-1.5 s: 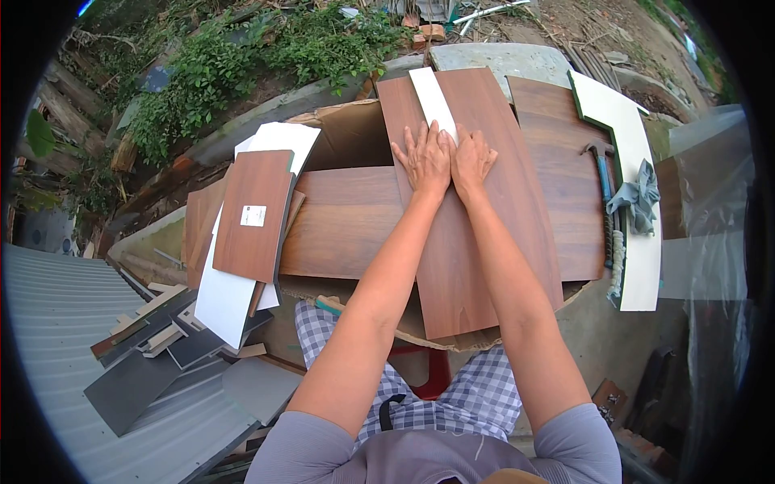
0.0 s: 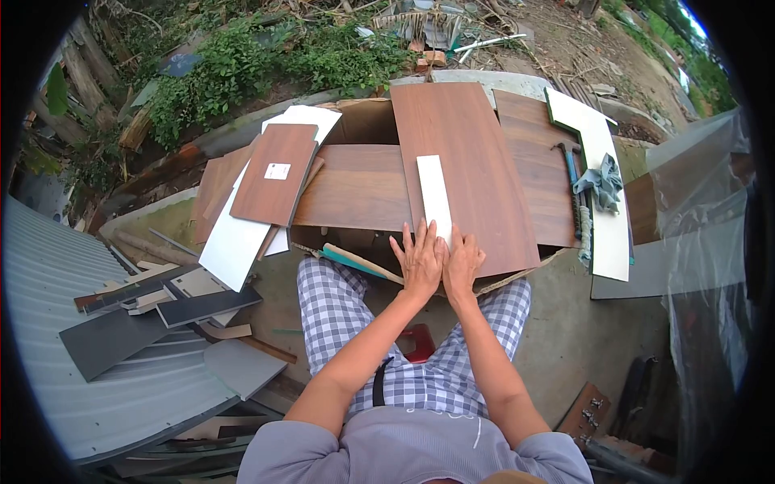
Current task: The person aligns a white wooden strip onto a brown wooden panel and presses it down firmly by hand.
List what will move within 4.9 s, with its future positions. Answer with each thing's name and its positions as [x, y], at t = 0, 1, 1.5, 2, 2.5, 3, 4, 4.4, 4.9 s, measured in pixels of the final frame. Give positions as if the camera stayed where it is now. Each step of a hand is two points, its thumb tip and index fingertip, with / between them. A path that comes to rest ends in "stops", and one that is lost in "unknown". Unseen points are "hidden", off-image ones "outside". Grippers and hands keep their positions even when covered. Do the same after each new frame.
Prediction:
white wooden strip: [435, 202] [426, 142] [419, 117] [416, 102] [426, 108] [430, 214] [414, 160] [410, 139] [406, 117]
left hand: [441, 242]/[431, 222] [431, 172]/[422, 159] [425, 142]/[417, 132] [422, 123]/[415, 115] [429, 129]/[421, 119] [438, 260]/[428, 241] [423, 193]/[412, 178] unknown
right hand: [445, 241]/[456, 226] [437, 173]/[445, 163] [430, 144]/[437, 136] [427, 126]/[435, 119] [433, 136]/[441, 130] [441, 260]/[453, 243] [428, 194]/[435, 182] [424, 171]/[430, 162] [419, 145]/[425, 139]

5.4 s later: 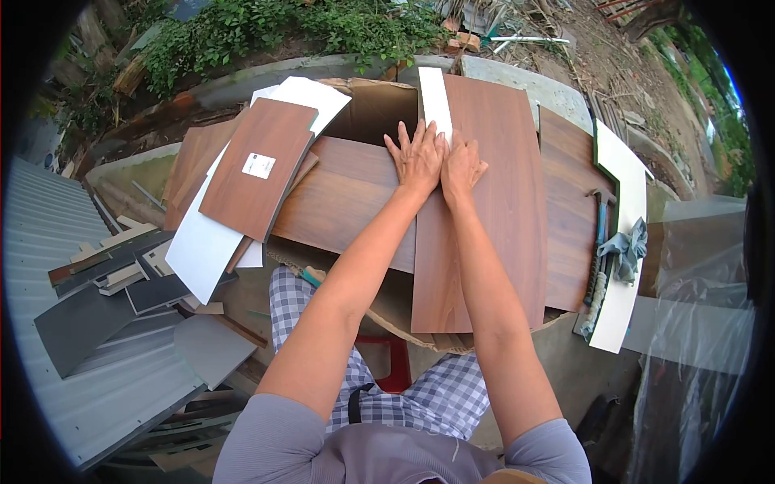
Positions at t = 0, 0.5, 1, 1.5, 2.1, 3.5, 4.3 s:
white wooden strip: [436, 104] [444, 103] [462, 244] [452, 243] [455, 190] [454, 122] [455, 111]
left hand: [440, 138]/[431, 122] [450, 137]/[437, 119] [460, 308]/[450, 275] [453, 300]/[443, 270] [459, 239]/[448, 213] [462, 161]/[450, 141] [461, 146]/[452, 128]
right hand: [445, 139]/[453, 135] [450, 139]/[458, 135] [459, 301]/[477, 284] [455, 295]/[469, 278] [462, 239]/[473, 225] [465, 161]/[471, 156] [465, 147]/[473, 142]

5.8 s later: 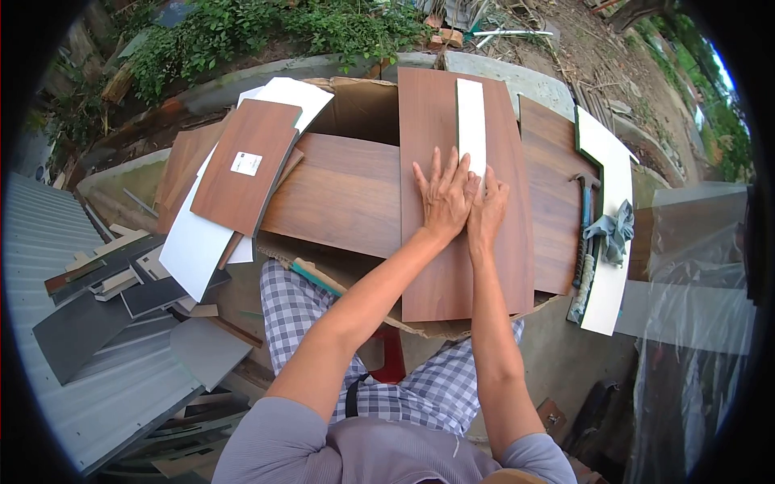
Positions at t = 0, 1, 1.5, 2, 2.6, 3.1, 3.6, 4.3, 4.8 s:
white wooden strip: [472, 129] [463, 208] [460, 173] [457, 148] [455, 120] [454, 109] [455, 105] [460, 99] [466, 105]
left hand: [475, 179]/[465, 155] [467, 263]/[457, 237] [468, 221]/[457, 199] [466, 192]/[455, 172] [463, 157]/[452, 140] unknown
right hand: [473, 177]/[488, 165] [468, 259]/[482, 245] [471, 221]/[481, 206] [468, 191]/[478, 181] [466, 157]/[474, 150] [465, 143]/[473, 139] [465, 136]/[474, 133] [466, 128]/[476, 129] [470, 141]/[480, 134]

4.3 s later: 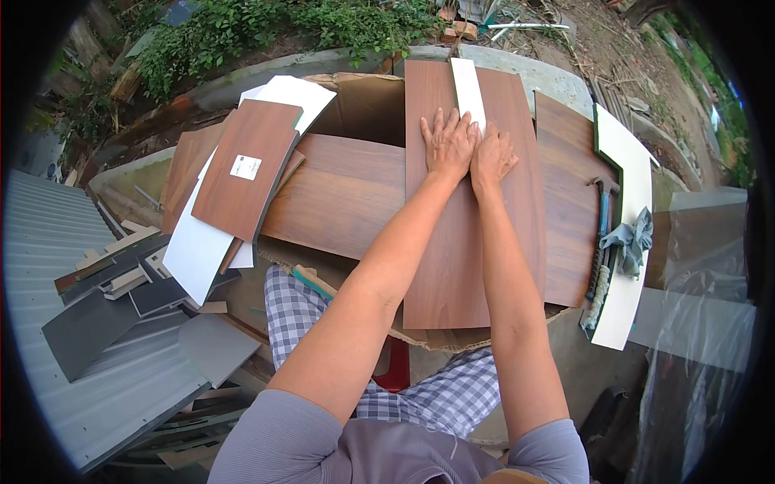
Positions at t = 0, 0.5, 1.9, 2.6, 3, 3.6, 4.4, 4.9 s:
white wooden strip: [470, 96] [476, 103] [497, 198] [496, 162] [492, 141] [490, 117] [492, 108] [492, 104]
left hand: [475, 128]/[466, 112] [482, 136]/[471, 120] [500, 250]/[491, 224] [501, 205]/[490, 181] unknown
right hand: [477, 128]/[488, 128] [481, 141]/[492, 134] [503, 245]/[517, 233] [504, 204]/[515, 192] [502, 182]/[513, 171] [501, 157]/[509, 149] [501, 143]/[510, 136] [501, 136]/[510, 131]

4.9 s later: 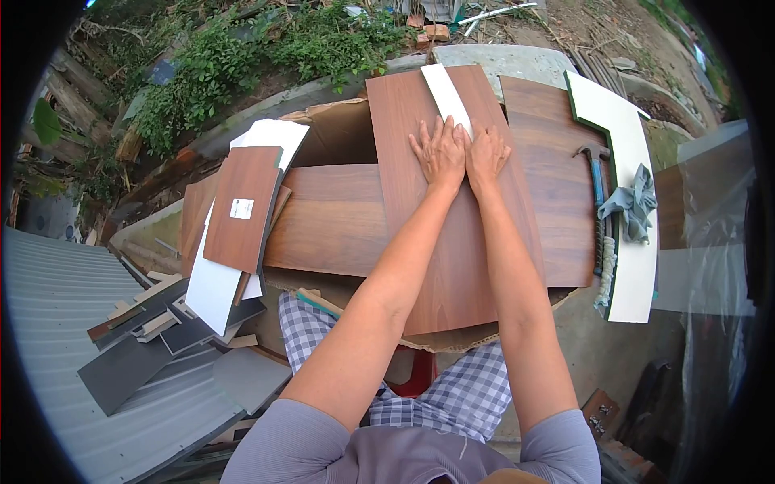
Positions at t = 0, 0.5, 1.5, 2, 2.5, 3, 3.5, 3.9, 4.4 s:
white wooden strip: [448, 100] [475, 161] [485, 196] [479, 163] [473, 135] [467, 119] [465, 109] [463, 102] [462, 94]
left hand: [458, 129]/[448, 116] [484, 212]/[471, 189] [496, 246]/[482, 221] unknown
right hand: [464, 129]/[474, 122] [487, 210]/[499, 194] [499, 242]/[511, 227] [495, 205]/[506, 192] [489, 173]/[498, 162] [483, 154]/[492, 145] [480, 142]/[489, 134] [478, 133]/[487, 127] [476, 122]/[485, 120]

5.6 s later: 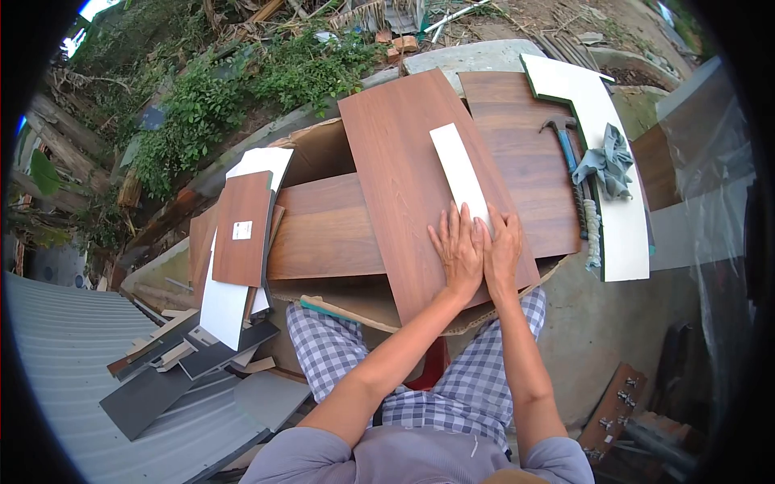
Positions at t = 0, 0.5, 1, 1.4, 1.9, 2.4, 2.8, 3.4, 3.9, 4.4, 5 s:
white wooden strip: [461, 178] [479, 208] [471, 174] [460, 149] [451, 125] [446, 111] [443, 106] [441, 100] [441, 99] stops
left hand: [480, 227]/[462, 205] [494, 259]/[481, 236] [486, 222]/[472, 200] unknown
right hand: [482, 223]/[492, 205] [498, 253]/[508, 237] [489, 215]/[498, 201] [480, 185]/[487, 174] [469, 155]/[476, 149] [462, 139]/[470, 135] [459, 132]/[468, 129] [456, 126]/[465, 121] [457, 125]/[465, 118] stops

